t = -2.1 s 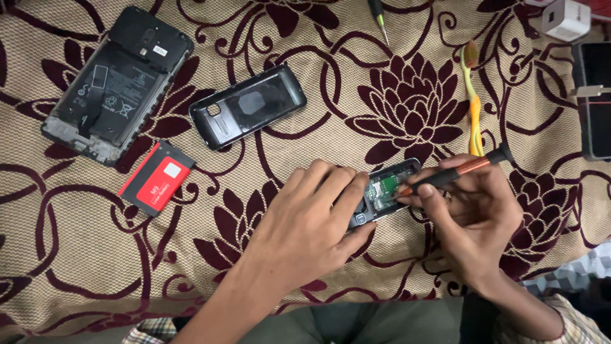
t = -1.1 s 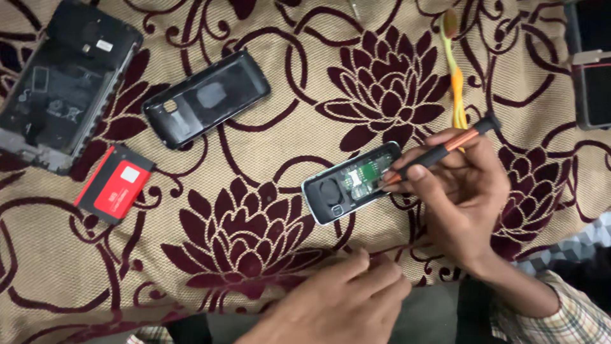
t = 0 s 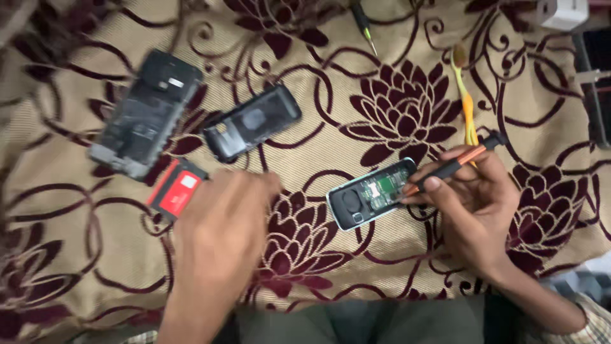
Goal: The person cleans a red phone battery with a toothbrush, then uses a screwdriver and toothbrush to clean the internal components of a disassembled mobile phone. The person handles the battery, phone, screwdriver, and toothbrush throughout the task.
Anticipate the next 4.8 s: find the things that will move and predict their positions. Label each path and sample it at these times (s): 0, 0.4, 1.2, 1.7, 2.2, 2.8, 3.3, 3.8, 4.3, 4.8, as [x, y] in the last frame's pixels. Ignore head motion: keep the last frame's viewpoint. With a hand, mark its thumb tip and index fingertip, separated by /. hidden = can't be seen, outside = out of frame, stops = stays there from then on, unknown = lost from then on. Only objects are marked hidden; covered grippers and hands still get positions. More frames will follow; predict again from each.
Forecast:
small opened phone with green circuit board: [373, 193] [373, 193] [367, 196] [350, 204] [353, 192] [350, 196] [346, 198] [352, 207] [361, 192] [362, 189]
orange and black screwdriver: [453, 166] [446, 164] [442, 160] [465, 149] [474, 141] [468, 140] [455, 138] [431, 138] [415, 144] [415, 144]
yellow toothbrush: [466, 103] [466, 103] [466, 103] [466, 103] [466, 103] [466, 103] [466, 103] [466, 103] [455, 110] [493, 108]
left hand: [267, 203]/[271, 186] [212, 124]/[216, 116] [362, 241]/[349, 172] [338, 235]/[332, 173] [328, 207]/[328, 158] [370, 232]/[354, 177] [362, 224]/[357, 179] [369, 239]/[346, 176] [340, 202]/[323, 158] [399, 226]/[345, 149]
right hand: [436, 182]/[442, 157] [425, 178]/[435, 154] [428, 178]/[454, 126] [455, 164]/[516, 109] [467, 154]/[514, 109] [459, 153]/[501, 104] [449, 157]/[487, 100] [415, 165]/[457, 105] [453, 160]/[471, 137] [484, 162]/[521, 108]

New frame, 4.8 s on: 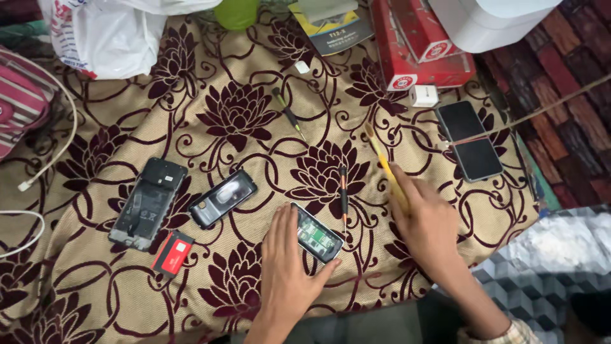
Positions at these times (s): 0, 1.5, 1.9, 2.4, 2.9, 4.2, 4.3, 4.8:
small opened phone with green circuit board: [314, 233] [307, 226] [307, 226] [307, 229] [309, 228] [305, 227] stops
orange and black screwdriver: [344, 196] [358, 255] [358, 283] [358, 254] [351, 272] [350, 260] [350, 253] [358, 250]
left hand: [340, 258]/[290, 208] [312, 254]/[323, 230] stops
right hand: [388, 203]/[395, 167] [349, 262]/[369, 253] [352, 285]/[352, 270] [347, 263]/[371, 248] [340, 277]/[349, 271] [337, 268]/[354, 250] [341, 264]/[354, 249] [348, 261]/[366, 248]

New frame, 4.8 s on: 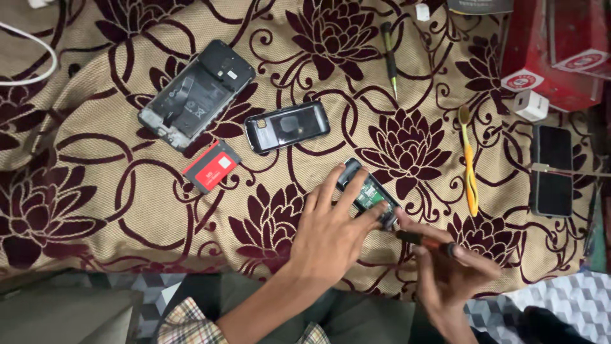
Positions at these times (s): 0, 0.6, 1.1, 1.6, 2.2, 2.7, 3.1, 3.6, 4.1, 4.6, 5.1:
right hand: [405, 248]/[450, 248] [407, 249]/[453, 246] [406, 250]/[456, 248] [408, 247]/[459, 248] [407, 239]/[442, 225] [401, 248]/[449, 244] [407, 243]/[452, 236] [411, 245]/[456, 244] [400, 249]/[436, 245] [407, 242]/[451, 234] [412, 243]/[457, 233]

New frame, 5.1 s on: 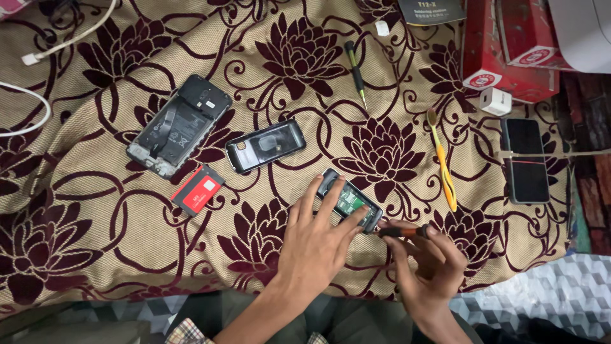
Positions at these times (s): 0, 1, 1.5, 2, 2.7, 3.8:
orange and black screwdriver: [402, 232] [393, 234] [394, 230] [409, 231] [420, 235] [431, 230]
left hand: [354, 229]/[364, 209] [350, 229]/[364, 208] [353, 230]/[363, 208] [365, 245]/[368, 211] [347, 224]/[349, 220] [320, 192]/[328, 157]
right hand: [392, 244]/[428, 228] [383, 244]/[415, 230] [383, 243]/[416, 227] [394, 240]/[438, 229] [400, 242]/[455, 234] [416, 240]/[468, 224]

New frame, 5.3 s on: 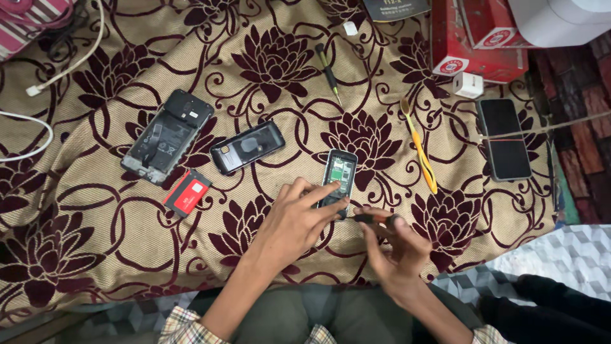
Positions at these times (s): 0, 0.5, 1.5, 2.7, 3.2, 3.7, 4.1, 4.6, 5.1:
orange and black screwdriver: [372, 219] [366, 221] [363, 260] [373, 213] [363, 213] [366, 206] [365, 209] [365, 207] [360, 207]
right hand: [362, 230]/[398, 221] [364, 228]/[388, 212] [359, 277]/[350, 248] [368, 226]/[392, 211] [359, 225]/[377, 208] [372, 219]/[380, 200] [373, 218]/[380, 201] [360, 223]/[383, 199] [357, 219]/[374, 193]

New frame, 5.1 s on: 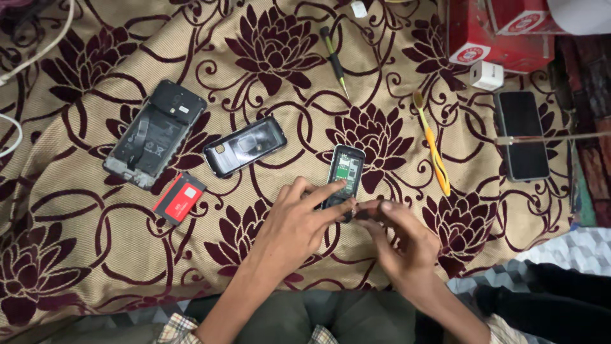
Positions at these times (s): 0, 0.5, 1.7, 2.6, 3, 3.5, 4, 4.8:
small opened phone with green circuit board: [344, 182] [346, 181] [344, 183] [342, 183] [344, 181] [341, 187] [341, 187] [357, 202]
orange and black screwdriver: [370, 212] [373, 211] [370, 218] [395, 219] [392, 217] [411, 209] [409, 213] [427, 198]
left hand: [329, 221]/[354, 202] [327, 222]/[351, 202] [330, 222]/[350, 204] [349, 247]/[352, 216] [342, 235]/[344, 227] [206, 139]/[213, 131] [249, 139]/[259, 123] [327, 217]/[375, 201]
right hand: [367, 223]/[388, 199] [366, 227]/[386, 200] [359, 230]/[389, 208] [376, 230]/[428, 207] [377, 229]/[430, 207] [393, 219]/[448, 194] [392, 228]/[446, 200] [412, 213]/[464, 180]

